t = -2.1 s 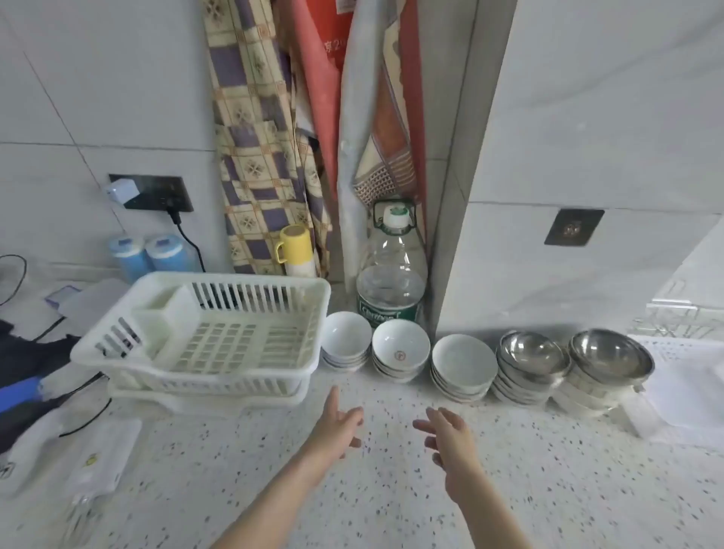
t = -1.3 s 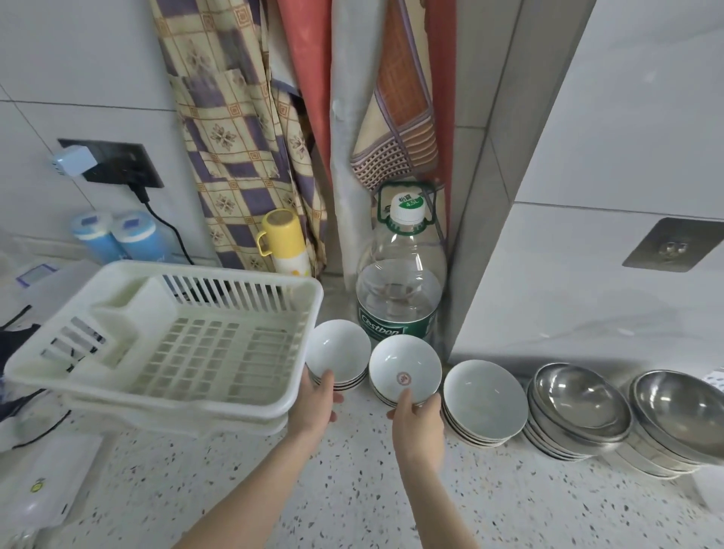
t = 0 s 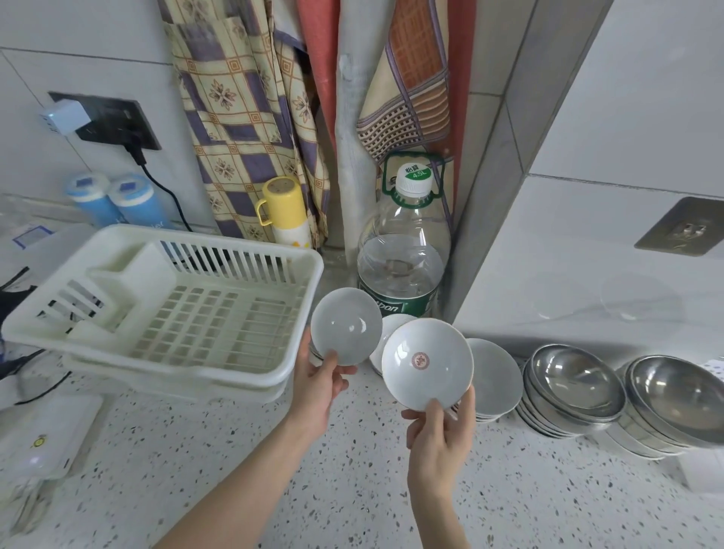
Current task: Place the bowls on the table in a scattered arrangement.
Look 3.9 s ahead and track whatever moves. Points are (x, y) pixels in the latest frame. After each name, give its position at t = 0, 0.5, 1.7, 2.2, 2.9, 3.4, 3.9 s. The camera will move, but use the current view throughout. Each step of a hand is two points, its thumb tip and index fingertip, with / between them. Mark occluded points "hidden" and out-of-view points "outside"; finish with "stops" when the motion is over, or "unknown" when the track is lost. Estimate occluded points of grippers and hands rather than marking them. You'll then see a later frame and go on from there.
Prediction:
plain white ceramic bowl: (346, 325) (336, 390) (316, 411) stops
white bowl with red stamp: (427, 363) (444, 422) (391, 424) stops
left hand: (338, 352)/(323, 319) (321, 420)/(309, 377) (299, 437)/(293, 401) (302, 431)/(291, 397) (306, 445)/(294, 405) (300, 417)/(287, 391) (331, 346)/(320, 337)
right hand: (433, 404)/(450, 369) (450, 465)/(472, 425) (407, 463)/(412, 421) (401, 454)/(414, 425) (405, 459)/(421, 421) (447, 443)/(437, 447) (407, 372)/(402, 382)

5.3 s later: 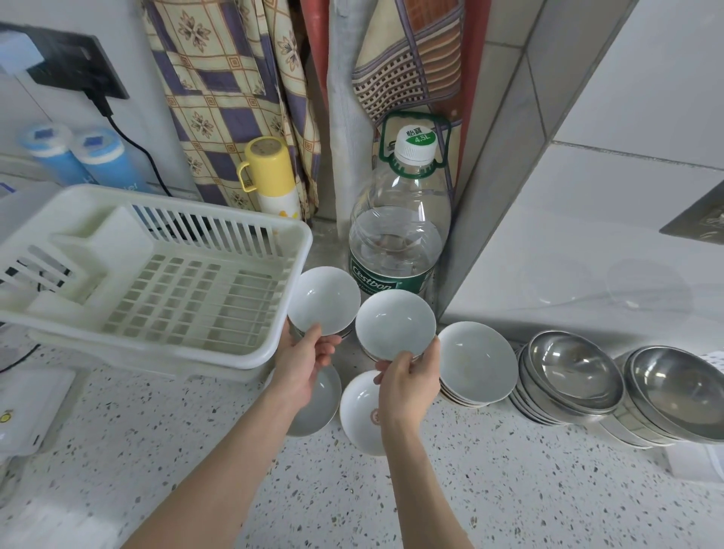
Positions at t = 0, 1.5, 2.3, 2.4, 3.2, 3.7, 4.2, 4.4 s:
plain white ceramic bowl: (324, 300) (114, 421) (119, 398) (120, 396) (129, 390) (130, 394) (123, 396) (123, 396)
plain white ceramic bowl: (395, 325) (204, 442) (201, 416) stops
left hand: (320, 327)/(313, 309) (100, 455)/(93, 406) (103, 424)/(104, 379) (103, 421)/(105, 377) (110, 414)/(117, 374) (111, 418)/(118, 379) (94, 414)/(82, 376) (90, 411)/(90, 392)
right hand: (411, 362)/(416, 334) (230, 480)/(231, 431) (207, 460)/(240, 415) (207, 458)/(239, 413) (208, 455)/(240, 415) (210, 455)/(242, 414) (211, 446)/(248, 421) (224, 452)/(243, 442)

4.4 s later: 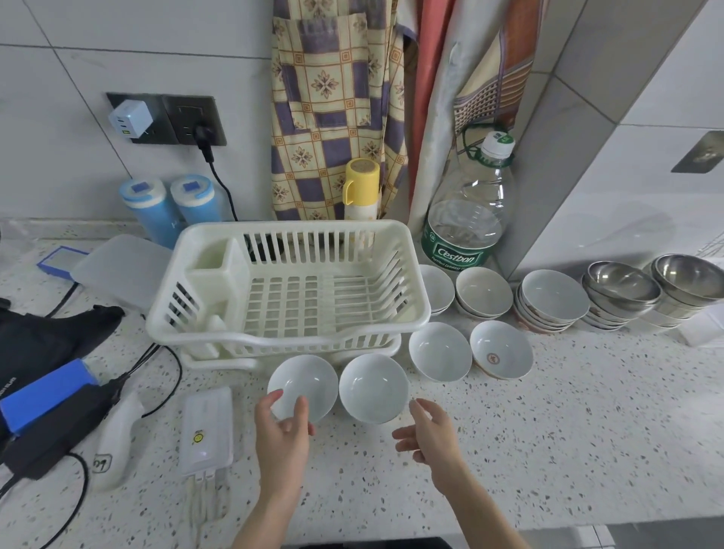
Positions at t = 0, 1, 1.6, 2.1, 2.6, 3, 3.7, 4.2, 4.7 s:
plain white ceramic bowl: (432, 288) (432, 288) (432, 288) (430, 284) (435, 277) (443, 281) (476, 356) (451, 429) (448, 424)
cream ceramic bowl: (483, 291) (483, 291) (483, 291) (482, 292) (486, 293) (507, 298) (554, 361) (536, 423) (527, 427)
left hand: (303, 396)/(288, 386) (446, 300)/(405, 288) (428, 308)/(406, 289) (428, 309)/(421, 287) (434, 304)/(432, 284) (445, 308)/(424, 281) (478, 394)/(452, 346) (449, 473)/(422, 414) (446, 467)/(420, 411)
right hand: (410, 405)/(411, 399) (514, 302)/(513, 318) (500, 313)/(506, 313) (500, 307)/(506, 304) (508, 314)/(510, 305) (528, 321)/(533, 307) (581, 392)/(584, 375) (565, 452)/(566, 434) (559, 452)/(560, 434)

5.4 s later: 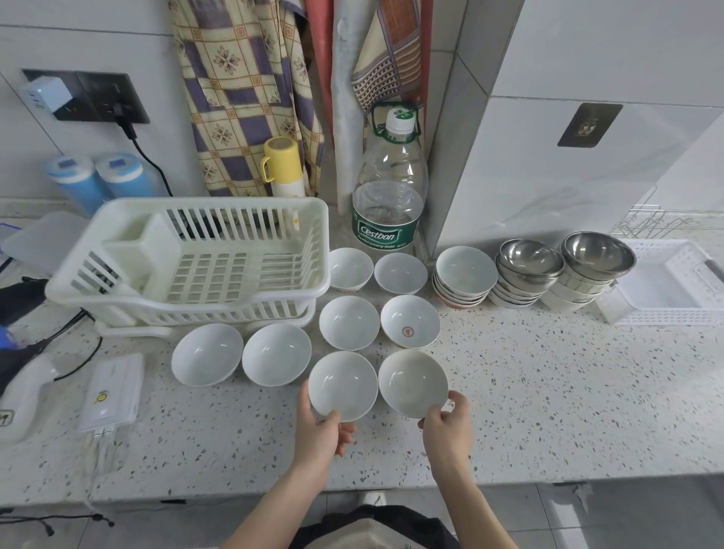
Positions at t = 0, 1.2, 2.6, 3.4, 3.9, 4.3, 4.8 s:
larger white ceramic bowl: (466, 271) (466, 271) (466, 271) (466, 271) (467, 270) (469, 269) (424, 275)
left hand: (333, 414)/(320, 373) (336, 402)/(317, 365) (322, 405)/(312, 389) (447, 274)/(422, 269) (442, 279)/(441, 263) (442, 282)/(443, 259) (404, 302)/(398, 276)
right hand: (438, 408)/(443, 392) (432, 405)/(437, 387) (463, 419)/(470, 407) (509, 318)/(500, 312) (503, 315)/(495, 311) (500, 299)/(488, 309) (475, 292)/(472, 300)

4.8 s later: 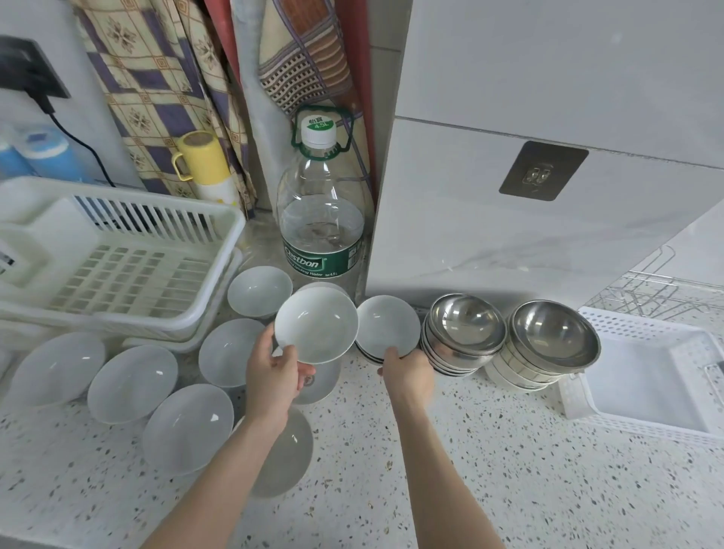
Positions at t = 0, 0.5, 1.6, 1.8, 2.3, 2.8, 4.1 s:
larger white ceramic bowl: (316, 324) (309, 339) (291, 374) (290, 380) (309, 409) (365, 487) (362, 497)
bluish-white ceramic bowl: (387, 326) (386, 328) (378, 407) stops
left hand: (288, 351)/(288, 319) (282, 366)/(282, 334) (261, 407)/(267, 380) (262, 412)/(267, 383) (275, 433)/(281, 395) (323, 492)/(339, 458) outside/(342, 460)
right hand: (394, 350)/(394, 357) (398, 355)/(390, 358) (396, 439)/(391, 420) (396, 436)/(391, 416) (396, 420)/(400, 410) (402, 483)/(395, 475) (401, 504)/(390, 476)

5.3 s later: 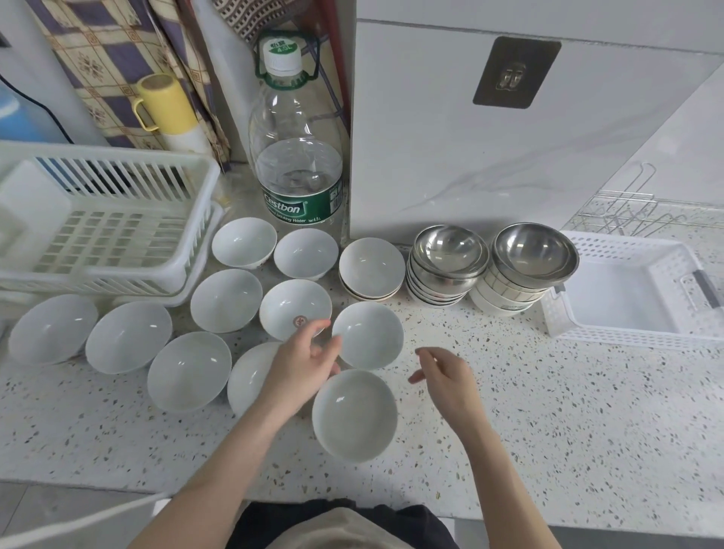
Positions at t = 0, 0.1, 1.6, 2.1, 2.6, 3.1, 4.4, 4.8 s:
white bowl with red outer pattern: (371, 267) (371, 267) (361, 264) (344, 287) (322, 329) (341, 428) (369, 373) (412, 398)
small stainless steel bowl: (449, 251) (449, 251) (449, 251) (452, 251) (476, 250) (484, 406) (441, 341) (447, 347)
left hand: (339, 333)/(333, 319) (343, 302)/(337, 294) (329, 280)/(332, 256) (316, 313)/(318, 287) (296, 362)/(299, 335) (315, 461)/(318, 431) (347, 407)/(342, 375) (377, 422)/(377, 379)
right hand: (423, 351)/(411, 350) (421, 329)/(410, 326) (482, 264)/(479, 264) (484, 252)/(495, 242) (503, 276)/(503, 261) (519, 444)/(502, 461) (463, 357)/(460, 346) (473, 376)/(454, 376)

